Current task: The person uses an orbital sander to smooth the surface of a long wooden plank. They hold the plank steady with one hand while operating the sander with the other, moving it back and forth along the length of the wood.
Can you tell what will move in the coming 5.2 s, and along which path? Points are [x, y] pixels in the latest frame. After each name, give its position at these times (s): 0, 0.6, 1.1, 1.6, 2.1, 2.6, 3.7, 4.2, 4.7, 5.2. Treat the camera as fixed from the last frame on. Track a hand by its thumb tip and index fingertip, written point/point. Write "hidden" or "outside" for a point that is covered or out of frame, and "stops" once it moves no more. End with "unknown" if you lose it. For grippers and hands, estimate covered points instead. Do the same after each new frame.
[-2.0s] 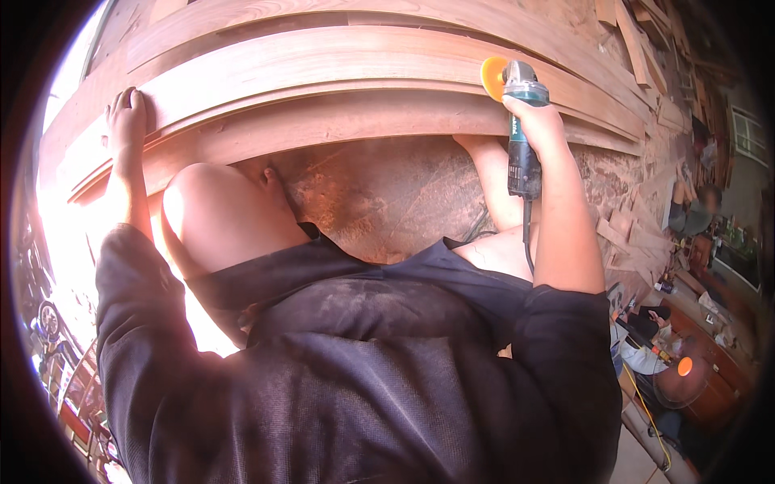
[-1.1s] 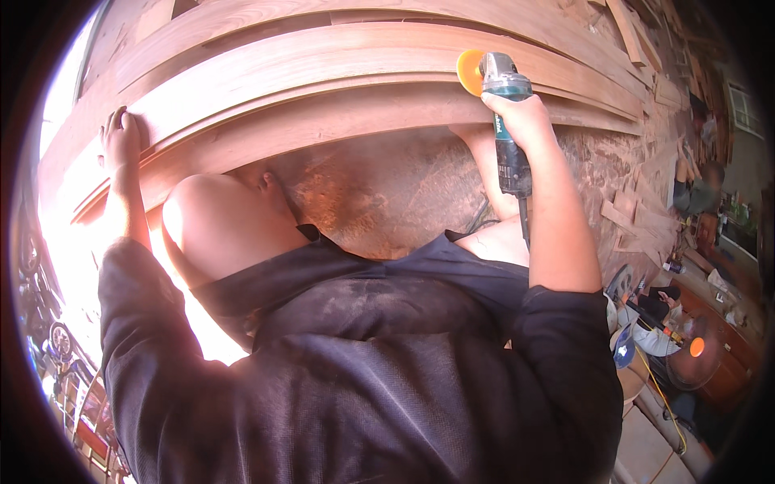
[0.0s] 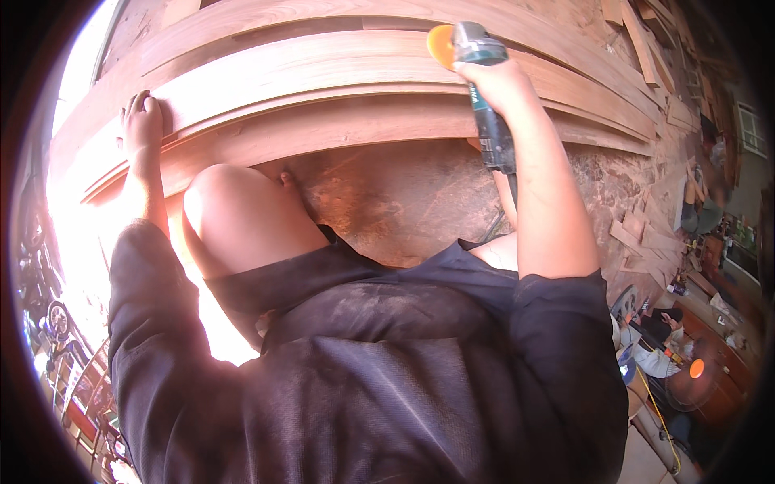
teal electric sander with orange disc: [484, 92] [502, 91] [431, 75] [532, 85] [533, 101] [433, 93] [400, 75] [533, 97] [455, 83] [547, 104]
long pale wooden plank: [339, 59] [333, 63] [331, 67] [332, 65] [335, 62] [335, 63] [326, 68] [336, 66] stops
right hand: [451, 68]/[476, 67] [475, 72]/[492, 69] [412, 62]/[431, 56] [515, 82]/[534, 67] [515, 77]/[524, 79] [405, 80]/[432, 69] [381, 67]/[408, 51] [508, 72]/[519, 79] [430, 73]/[448, 55] [538, 82]/[542, 88]

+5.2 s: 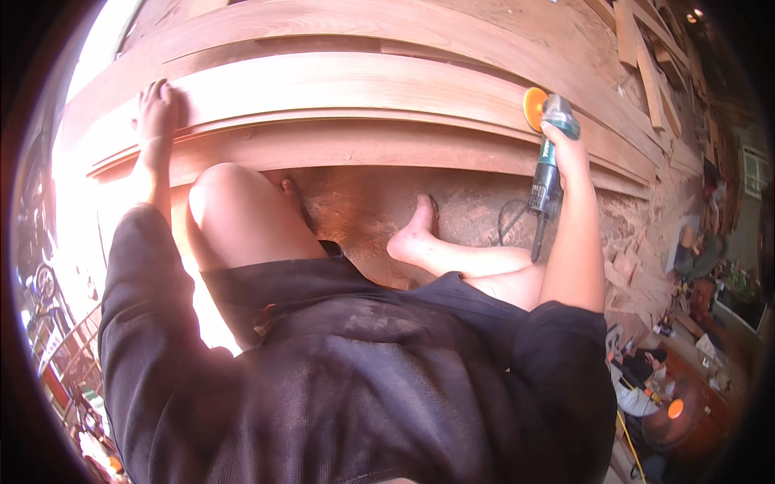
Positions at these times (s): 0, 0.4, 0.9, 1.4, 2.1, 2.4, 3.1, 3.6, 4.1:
teal electric sander with orange disc: [552, 148] [579, 204] [590, 236] [578, 238] [553, 177] [510, 158] [550, 174] [443, 141] [579, 171]
long pale wooden plank: [351, 80] [308, 80] [316, 78] [346, 84] [383, 86] [354, 86] [365, 91] [359, 88] [379, 92]
left hand: [169, 89]/[165, 78] [447, 121]/[437, 62] [487, 115]/[497, 101] [465, 121]/[477, 104] [268, 74]/[259, 51] [194, 82]/[181, 74] [190, 84]/[180, 78] [186, 83]/[178, 78] [184, 88]/[176, 82]
right hand: [546, 125]/[550, 131] [610, 183]/[582, 180] [622, 221]/[595, 215] [613, 223]/[587, 215] [549, 156]/[551, 160] [491, 140]/[507, 141] [535, 149]/[545, 155] [434, 137]/[463, 127] [568, 145]/[573, 152]

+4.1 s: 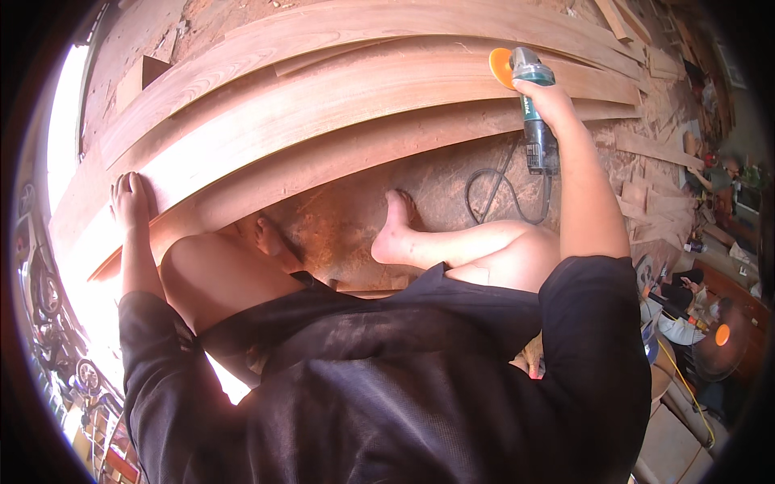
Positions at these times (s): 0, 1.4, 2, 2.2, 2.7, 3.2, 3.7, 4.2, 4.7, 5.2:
teal electric sander with orange disc: [534, 106] [378, 101] [547, 111] [483, 110] [528, 133] [429, 122] [514, 120] [369, 130] [508, 126] [540, 143]
long pale wooden plank: [309, 103] [293, 112] [304, 110] [297, 103] [296, 102] [292, 102] [298, 103] [292, 107] [305, 101] [291, 102]
left hand: [132, 176]/[126, 173] [129, 178]/[123, 177] [127, 178]/[121, 177] [120, 182]/[114, 178] [123, 177]/[107, 186] [125, 172]/[110, 178] [126, 177]/[111, 181] [128, 174]/[113, 175] [144, 161]/[129, 159] [312, 136]/[318, 84]
right hand: [509, 83]/[521, 89] [369, 113]/[398, 86] [525, 88]/[536, 92] [459, 99]/[474, 93] [509, 123]/[522, 117] [412, 120]/[436, 106] [489, 102]/[503, 102] [348, 134]/[377, 111] [476, 106]/[494, 100] [531, 111]/[536, 104]

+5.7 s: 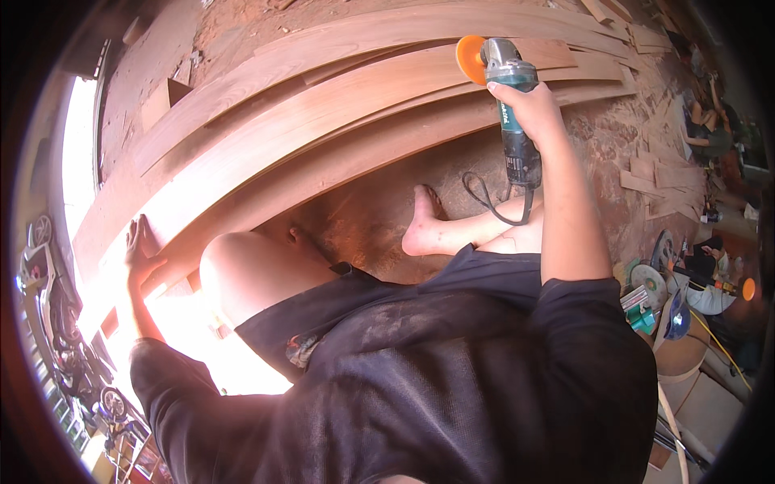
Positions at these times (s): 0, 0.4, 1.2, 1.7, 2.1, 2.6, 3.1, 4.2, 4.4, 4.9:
teal electric sander with orange disc: [512, 109] [441, 107] [444, 98] [312, 144] [429, 90] [292, 149] [426, 101] [358, 108] [279, 150] [477, 80]
long pale wooden plank: [248, 144] [250, 151] [242, 154] [243, 154] [240, 158] [241, 156] [244, 154] [238, 156] [242, 157] [246, 154]
left hand: [162, 256]/[142, 214] [157, 203]/[144, 198] [157, 199]/[142, 197] [154, 203]/[140, 200] [156, 201]/[143, 198] [154, 203]/[142, 198] [155, 201]/[143, 197] [152, 206]/[140, 200] [154, 202]/[143, 196] [150, 209]/[140, 202]
right hand: [490, 87]/[498, 88] [409, 98]/[431, 91] [407, 87]/[432, 85] [295, 147]/[323, 117] [386, 81]/[408, 71] [276, 156]/[301, 122] [386, 93]/[412, 84] [320, 107]/[351, 94] [266, 154]/[293, 121] [441, 65]/[460, 66]

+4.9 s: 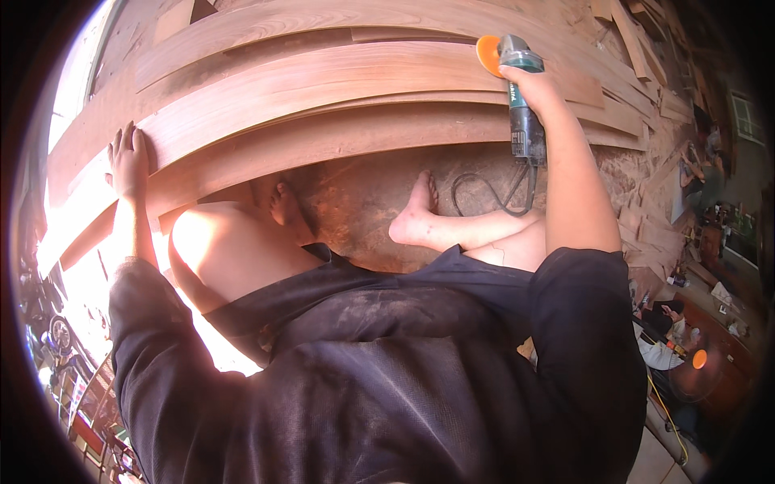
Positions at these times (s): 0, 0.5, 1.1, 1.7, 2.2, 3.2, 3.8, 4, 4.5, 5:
teal electric sander with orange disc: [522, 97] [362, 116] [470, 130] [497, 131] [387, 111] [328, 110] [479, 98] [367, 98] [479, 151] [624, 244]
long pale wooden plank: [254, 94] [260, 90] [256, 90] [253, 89] [249, 90] hidden [243, 96] [245, 95] [251, 93] [339, 67]
right hand: [495, 70]/[509, 76] [348, 112]/[382, 95] [446, 110]/[466, 110] [472, 114]/[491, 110] [359, 109]/[391, 92] [304, 112]/[344, 84] [449, 75]/[471, 76] [335, 91]/[368, 78] [499, 116]/[461, 118] [661, 250]/[637, 217]

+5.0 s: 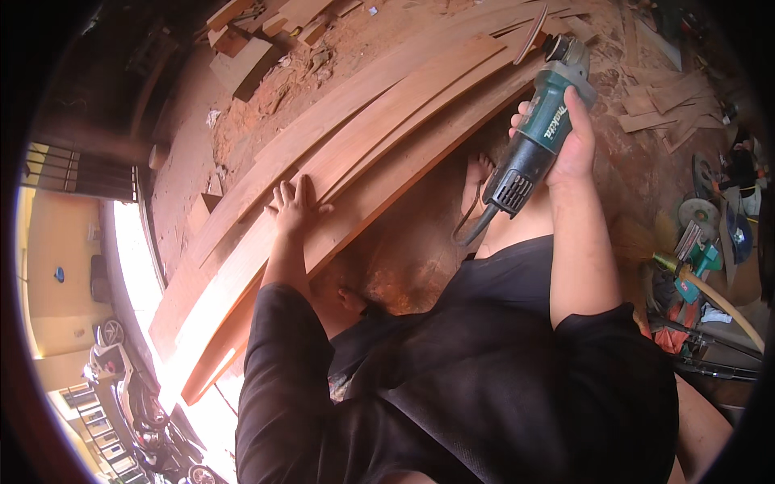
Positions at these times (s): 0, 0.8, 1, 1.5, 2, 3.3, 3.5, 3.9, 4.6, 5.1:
teal electric sander with orange disc: [545, 127] [542, 139] [518, 139] [409, 155] [406, 166] [351, 226] [350, 230] [415, 168] [367, 186] [330, 219]
long pale wooden plank: [297, 194] [274, 233] [266, 239] [247, 257] stops
left hand: [328, 208]/[301, 178] [258, 286]/[243, 254] [257, 283]/[241, 253] [440, 225]/[410, 194] [384, 142]/[398, 167] [314, 210]/[340, 216] [313, 213]/[342, 220] [387, 137]/[404, 164] [338, 166]/[360, 178] [295, 202]/[323, 211]
right hand: [575, 90]/[536, 95] [576, 97]/[530, 99] [555, 95]/[505, 103] [409, 105]/[404, 127] [396, 124]/[386, 146] [321, 204]/[345, 219] [317, 209]/[344, 222] [403, 129]/[397, 155] [339, 158]/[355, 179] [300, 196]/[323, 215]

